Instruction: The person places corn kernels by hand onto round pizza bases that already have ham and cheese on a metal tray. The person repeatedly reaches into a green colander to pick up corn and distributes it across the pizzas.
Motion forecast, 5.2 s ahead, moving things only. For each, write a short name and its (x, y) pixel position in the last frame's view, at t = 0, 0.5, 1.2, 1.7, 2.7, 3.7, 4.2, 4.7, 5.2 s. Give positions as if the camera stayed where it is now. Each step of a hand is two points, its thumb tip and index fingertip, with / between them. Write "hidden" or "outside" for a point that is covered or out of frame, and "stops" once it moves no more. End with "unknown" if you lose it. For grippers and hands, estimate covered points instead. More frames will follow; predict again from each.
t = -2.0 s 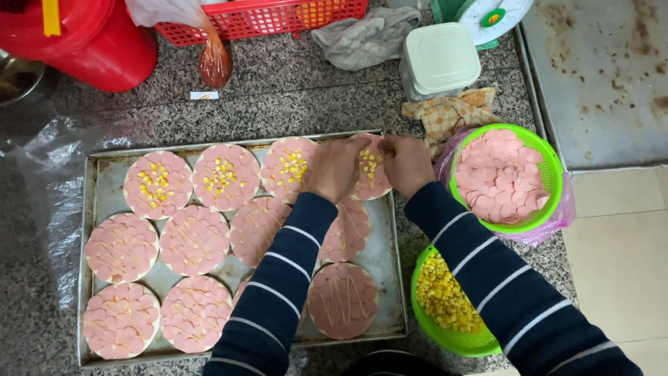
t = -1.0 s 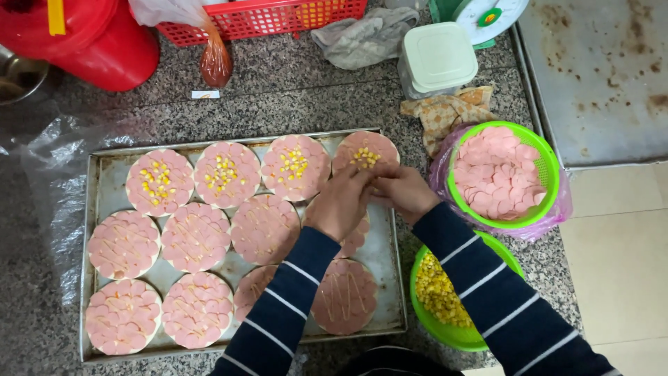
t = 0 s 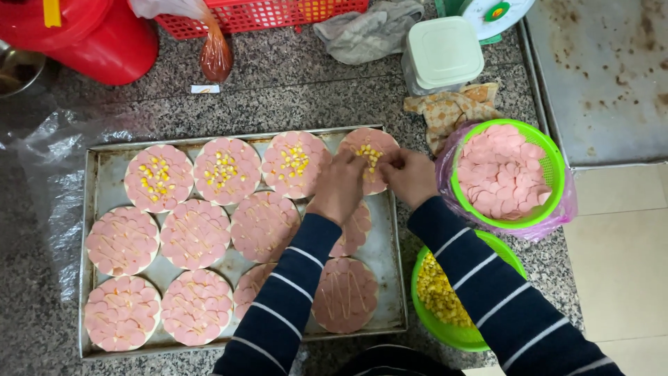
handful of corn kernels: hidden hidden hidden hidden hidden (460, 263) (277, 282) (158, 244) (131, 234)
left hand: (359, 171)/(365, 165) (361, 161)/(368, 155) (365, 168)/(367, 158) (373, 223)/(377, 211) (420, 286)/(398, 251) (419, 301)/(414, 280) (274, 293)/(265, 274) (177, 246)/(166, 227) (117, 233)/(125, 227)
right hand: (381, 164)/(382, 161) (400, 160)/(398, 159) (442, 203)/(432, 203) (468, 238)/(458, 237) (447, 256)/(446, 253) (459, 237)/(436, 244) (273, 253)/(267, 264) (155, 242)/(164, 239) (160, 220)/(169, 213)

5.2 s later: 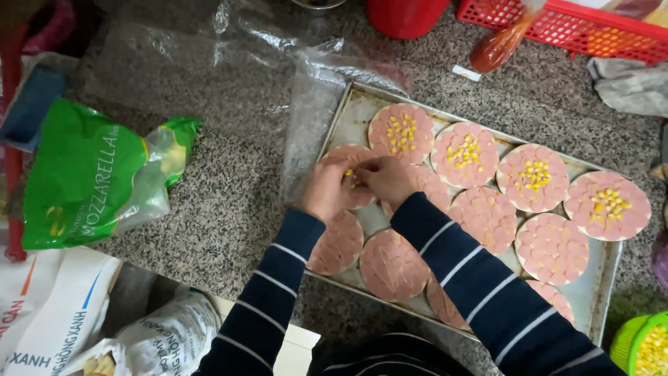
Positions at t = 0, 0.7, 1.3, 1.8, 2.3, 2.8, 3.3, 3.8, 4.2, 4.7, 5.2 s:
left hand: (357, 169)/(362, 166) (345, 169)/(351, 158) (333, 182)/(337, 166) (338, 171)/(343, 158) (349, 185)/(356, 176) (324, 181)/(328, 178) (359, 196)/(359, 185) (397, 223)/(394, 217) (503, 293)/(508, 278) (619, 363)/(593, 313) (603, 356)/(595, 309)
right hand: (357, 171)/(359, 168) (367, 171)/(361, 163) (369, 167)/(362, 160) (365, 165)/(362, 157) (366, 178)/(360, 169) (378, 178)/(369, 171) (356, 192)/(353, 180) (397, 209)/(392, 203) (589, 303)/(570, 292) (612, 319)/(635, 316) (603, 318)/(596, 327)

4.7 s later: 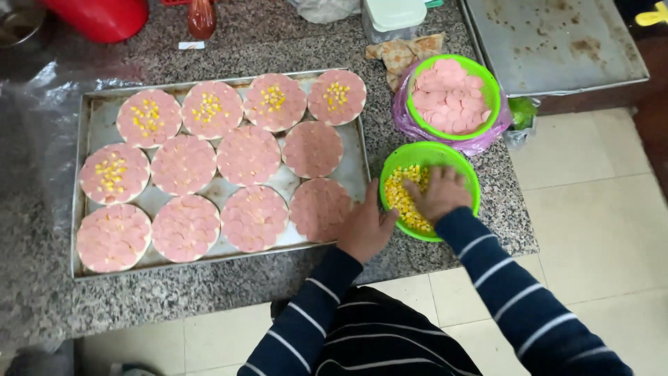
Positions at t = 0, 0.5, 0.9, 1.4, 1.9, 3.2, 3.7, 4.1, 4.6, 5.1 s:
handful of corn kernels: hidden hidden hidden (435, 188) (287, 204) (139, 233) (142, 236) (142, 232) (141, 231) (123, 236)
left hand: (390, 206)/(372, 181) (389, 208)/(374, 177) (391, 210)/(376, 178) (380, 207)/(373, 191) (289, 215)/(278, 190) (123, 229)/(128, 218) (124, 240)/(131, 228) (133, 230)/(134, 215) (132, 234)/(131, 216) (115, 226)/(114, 212)
right hand: (404, 179)/(428, 169) (401, 182)/(407, 193) (419, 167)/(417, 183) (429, 161)/(424, 180) (277, 177)/(272, 195) (141, 208)/(140, 207) (152, 212)/(147, 213) (148, 221)/(147, 217) (152, 216)/(150, 213) (135, 219)/(139, 213)

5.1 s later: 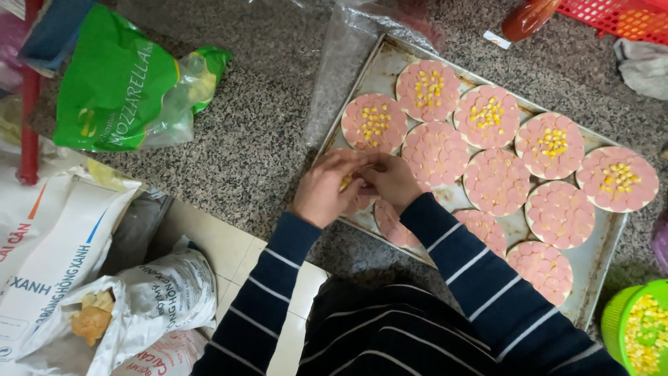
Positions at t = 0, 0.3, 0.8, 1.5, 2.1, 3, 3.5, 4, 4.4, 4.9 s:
left hand: (360, 177)/(363, 162) (365, 172)/(363, 168) (333, 186)/(336, 182) (340, 197)/(345, 192) (346, 190)/(351, 181) (328, 181)/(327, 178) (345, 176)/(345, 171) (330, 183)/(338, 172) (340, 187)/(348, 174) (518, 269)/(527, 261)
right hand: (357, 172)/(356, 165) (355, 174)/(354, 169) (363, 174)/(363, 169) (378, 172)/(365, 163) (361, 176)/(356, 167) (363, 176)/(363, 173) (359, 177)/(359, 173) (381, 170)/(376, 171) (418, 185)/(408, 187) (587, 281)/(573, 280)

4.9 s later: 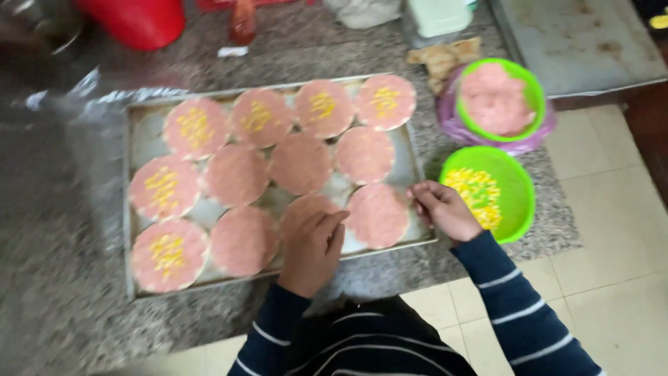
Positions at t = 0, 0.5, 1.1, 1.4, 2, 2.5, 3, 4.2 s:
handful of corn kernels: hidden hidden hidden hidden (485, 196) (445, 187) (304, 198) (246, 175)
left hand: (343, 225)/(349, 213) (448, 210)/(424, 186) (438, 210)/(425, 183) (434, 210)/(423, 186) (431, 209)/(422, 200) (427, 198)/(422, 181) (296, 203)/(294, 192) (236, 162)/(241, 156)
right hand: (417, 190)/(409, 195) (457, 190)/(441, 174) (431, 208)/(434, 198) (455, 181)/(452, 182) (476, 178)/(462, 186) (447, 166)/(424, 173) (299, 181)/(297, 192) (254, 155)/(248, 151)

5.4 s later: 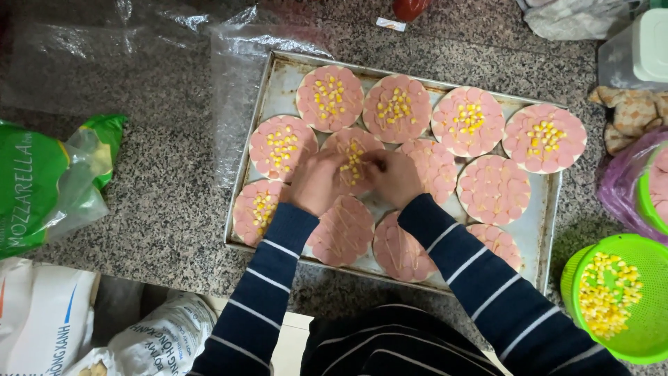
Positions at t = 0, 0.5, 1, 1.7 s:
left hand: (338, 167)/(349, 165) (336, 160)/(358, 144) (351, 171)/(348, 162) (356, 160)/(357, 152)
right hand: (371, 164)/(362, 155) (379, 165)/(364, 156) (380, 171)/(368, 161) (390, 174)/(378, 162)

